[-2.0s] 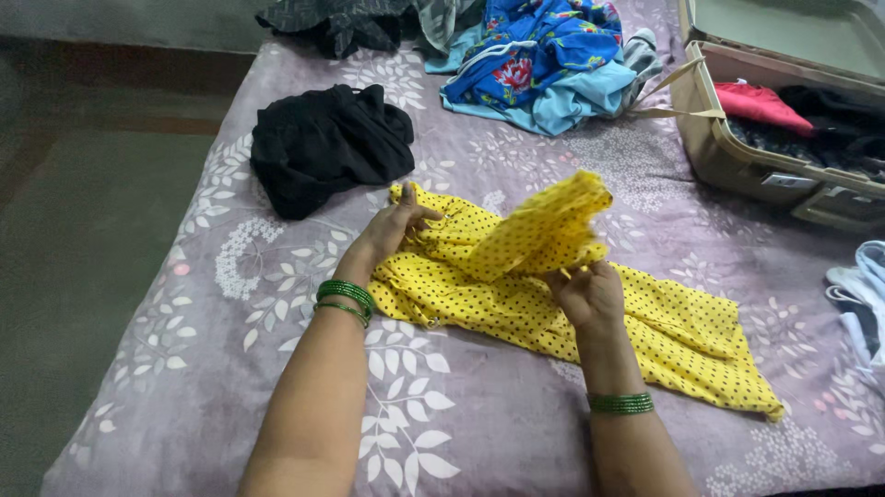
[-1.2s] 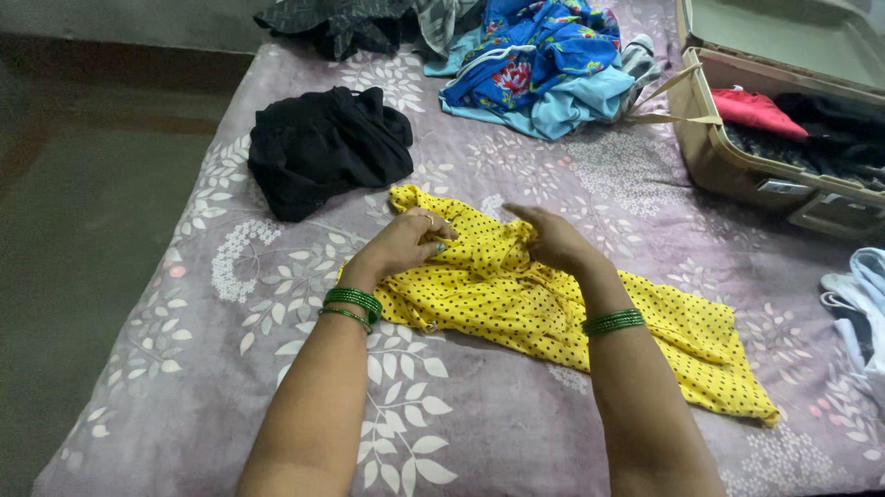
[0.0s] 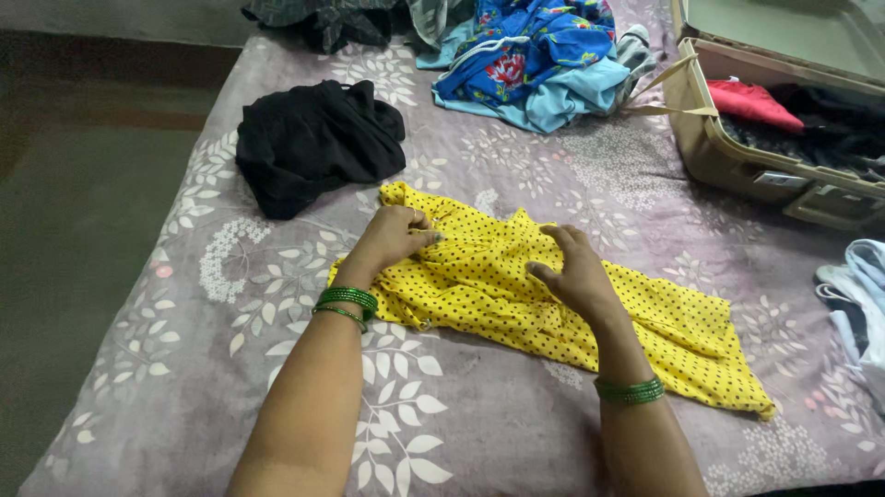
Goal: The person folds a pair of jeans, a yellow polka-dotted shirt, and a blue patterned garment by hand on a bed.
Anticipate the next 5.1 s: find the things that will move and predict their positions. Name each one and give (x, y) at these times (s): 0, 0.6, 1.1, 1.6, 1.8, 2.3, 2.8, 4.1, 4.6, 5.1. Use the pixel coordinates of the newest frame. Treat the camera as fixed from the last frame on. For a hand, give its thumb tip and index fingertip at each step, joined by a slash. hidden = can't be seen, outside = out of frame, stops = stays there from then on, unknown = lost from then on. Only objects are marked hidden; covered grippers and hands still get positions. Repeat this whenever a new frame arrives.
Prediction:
yellow polka-dotted shirt: (519, 290) (536, 290) (544, 299) (557, 298) (546, 296) (557, 304) (538, 292) (484, 272) (477, 273) (470, 271)
left hand: (434, 231)/(426, 229) (427, 219)/(421, 219) (433, 216)/(434, 203) (528, 323)/(531, 275) (524, 325)/(530, 278) (544, 340)/(560, 298) (541, 355)/(557, 316) (451, 238)/(462, 214) (419, 235)/(421, 180) (391, 225)/(405, 193)
right hand: (533, 263)/(547, 231) (621, 252)/(615, 260) (603, 281)/(613, 263) (512, 297)/(520, 258) (526, 297)/(542, 261) (681, 326)/(739, 317) (695, 320)/(694, 322) (607, 240)/(606, 223) (573, 280)/(567, 280) (570, 278)/(555, 284)

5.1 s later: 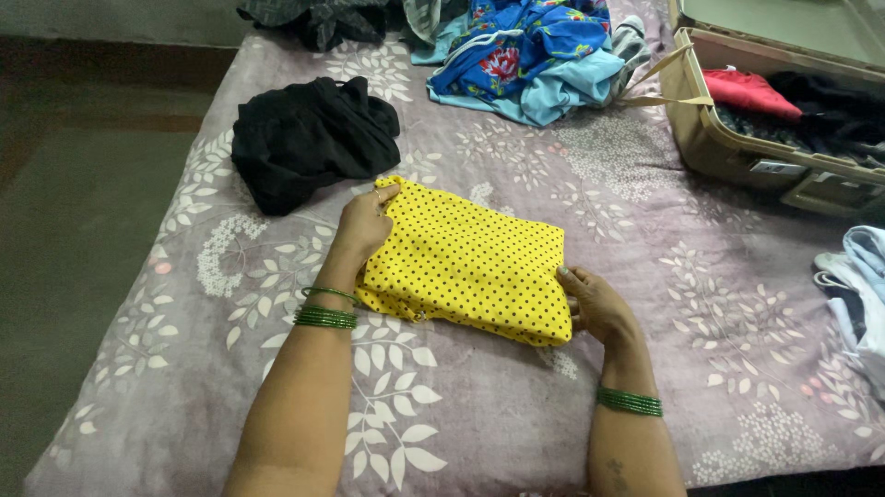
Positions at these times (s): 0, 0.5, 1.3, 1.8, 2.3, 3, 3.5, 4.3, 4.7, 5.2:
yellow polka-dotted shirt: (463, 262) (477, 269) (522, 273) (501, 268) (449, 255) (451, 266) (449, 275) (458, 262) (464, 239) (464, 249)
left hand: (383, 219)/(397, 187) (487, 263)/(485, 226) (534, 299)/(520, 253) (453, 199)/(490, 221) (430, 198)/(448, 204) (433, 211)/(431, 182) (477, 244)/(478, 219) (474, 231)/(473, 204) (442, 228)/(490, 216) (452, 238)/(485, 225)
right hand: (561, 268)/(548, 275) (552, 275)/(543, 273) (609, 273)/(600, 245) (533, 238)/(541, 186) (418, 270)/(426, 226) (406, 280)/(419, 235) (473, 259)/(470, 241) (465, 267)/(477, 235) (483, 231)/(499, 193) (500, 231)/(538, 200)

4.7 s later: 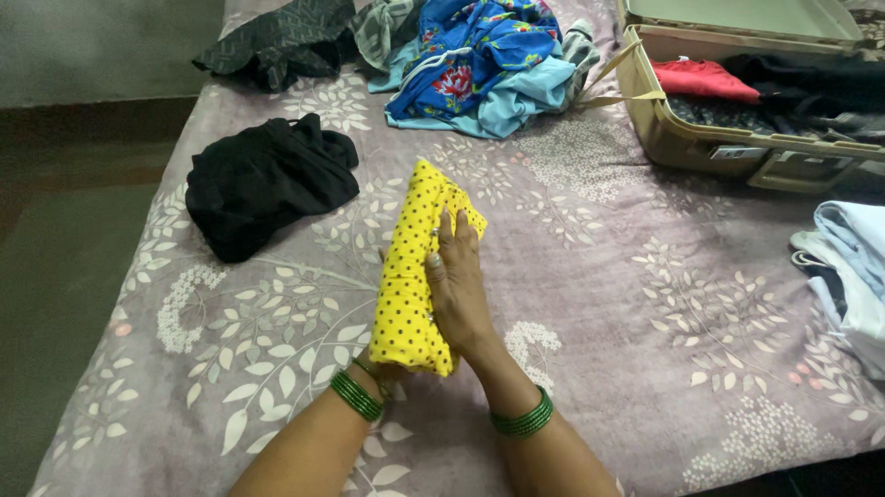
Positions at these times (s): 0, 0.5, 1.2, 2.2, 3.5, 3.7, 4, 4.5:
yellow polka-dotted shirt: (419, 265) (420, 274) (416, 274) (565, 315) (731, 254) (715, 266) (708, 262) (737, 261)
left hand: (394, 257)/(444, 237) (404, 266)/(441, 248) (401, 266)/(439, 255) (565, 307)/(581, 291) (694, 298)/(686, 267) (692, 297)/(690, 268) (688, 294)/(687, 269) (679, 300)/(679, 271)
right hand: (435, 255)/(450, 214) (456, 252)/(493, 215) (461, 278)/(432, 269) (640, 330)/(608, 300) (799, 237)/(780, 218) (777, 241)/(776, 228) (775, 242)/(782, 210) (687, 258)/(695, 234)

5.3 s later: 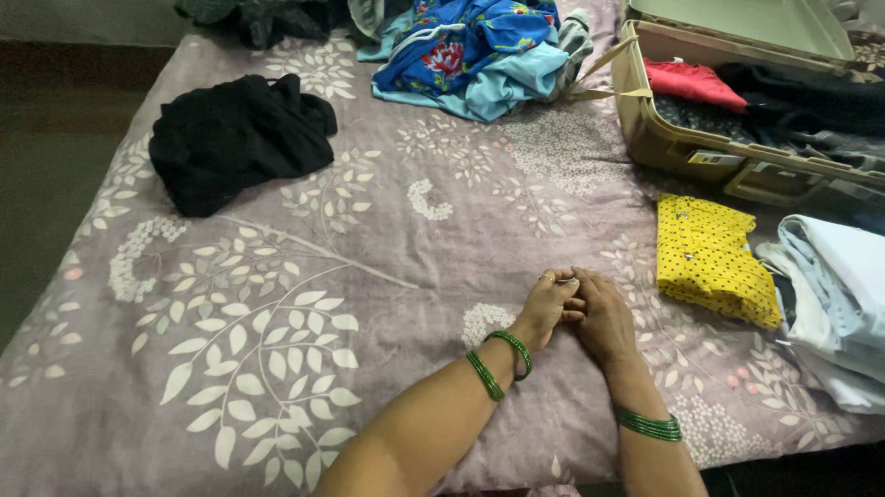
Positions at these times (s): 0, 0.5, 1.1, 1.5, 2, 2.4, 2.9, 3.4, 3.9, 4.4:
blue floral drawstring garment: (466, 43) (466, 43) (466, 43) (466, 43) (466, 43) (466, 43) (466, 43) (473, 27) (476, 67) (460, 136)
left hand: (573, 279)/(576, 274) (519, 278)/(522, 270) (436, 211)/(449, 212) (398, 184)/(418, 185) (374, 169)/(397, 164) (375, 171)/(397, 167) (369, 170)/(392, 167) (370, 171)/(394, 168) (372, 179)/(397, 174) (382, 179)/(399, 180)
right hand: (571, 305)/(574, 266) (518, 305)/(517, 262) (445, 235)/(448, 203) (424, 179)/(427, 158) (403, 122)/(402, 105) (401, 107)/(406, 78) (389, 99)/(402, 76) (418, 94)/(420, 85) (422, 152)/(423, 154) (433, 242)/(438, 243)

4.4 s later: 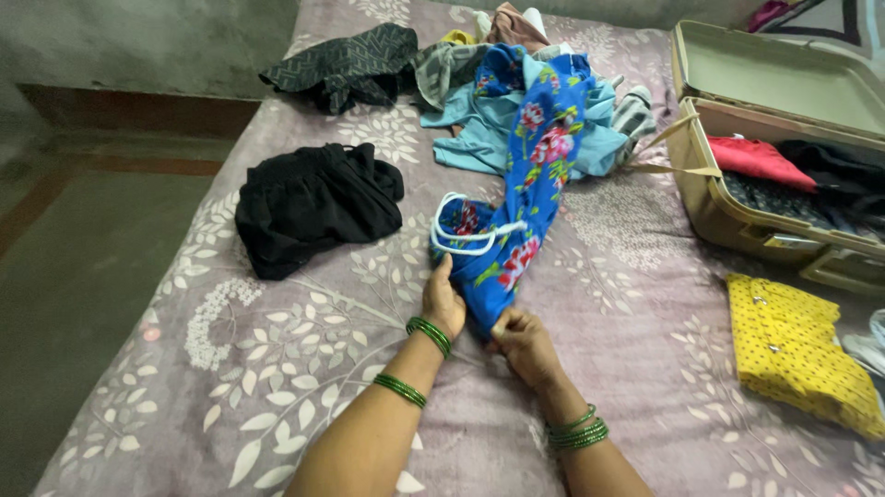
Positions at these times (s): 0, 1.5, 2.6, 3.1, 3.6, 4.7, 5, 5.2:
blue floral drawstring garment: (519, 207) (546, 264) (537, 276) (518, 281) (588, 276) (545, 330) (556, 325) (594, 314)
left hand: (445, 254)/(460, 252) (527, 316)/(542, 301) (493, 290)/(507, 264) (408, 242)/(419, 237) (492, 296)/(470, 251) (527, 352)/(546, 304) (522, 338)/(548, 282) (447, 263)/(452, 238)
right hand: (498, 323)/(502, 325) (603, 296)/(609, 276) (602, 293)/(604, 279) (564, 316)/(565, 304) (680, 324)/(658, 289) (580, 291)/(546, 295) (636, 287)/(617, 271) (774, 316)/(756, 289)

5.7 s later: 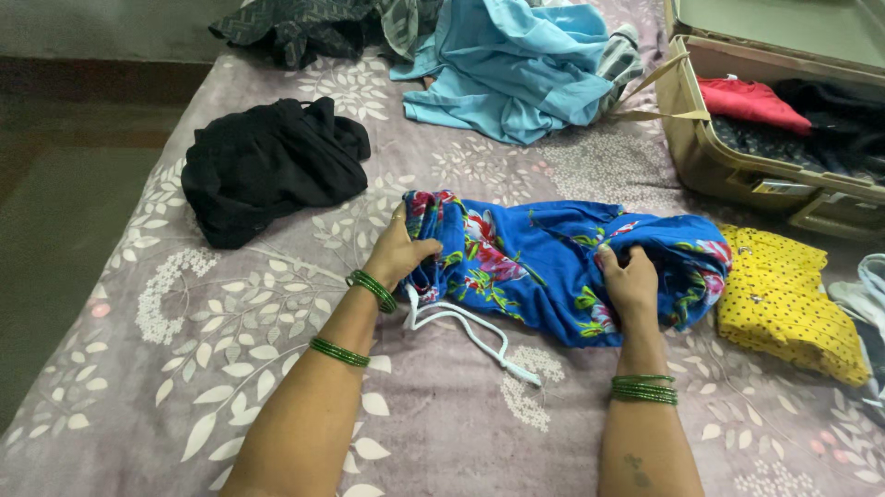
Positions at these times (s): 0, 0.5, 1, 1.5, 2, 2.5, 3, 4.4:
blue floral drawstring garment: (560, 265) (543, 257) (586, 264) (591, 264) (589, 267) (589, 269) (573, 272) (603, 283)
left hand: (434, 236)/(425, 208) (421, 199)/(437, 201) (471, 223)/(492, 224) (507, 257)/(500, 229) (496, 237)/(503, 213) (476, 240)/(484, 231) (471, 247)/(465, 255) (461, 301)/(491, 297)
right hand: (604, 247)/(619, 245) (544, 249)/(557, 236) (505, 270)/(523, 222) (517, 259)/(519, 232) (513, 264)/(522, 230) (503, 268)/(511, 234) (454, 320)/(460, 268) (506, 331)/(507, 303)

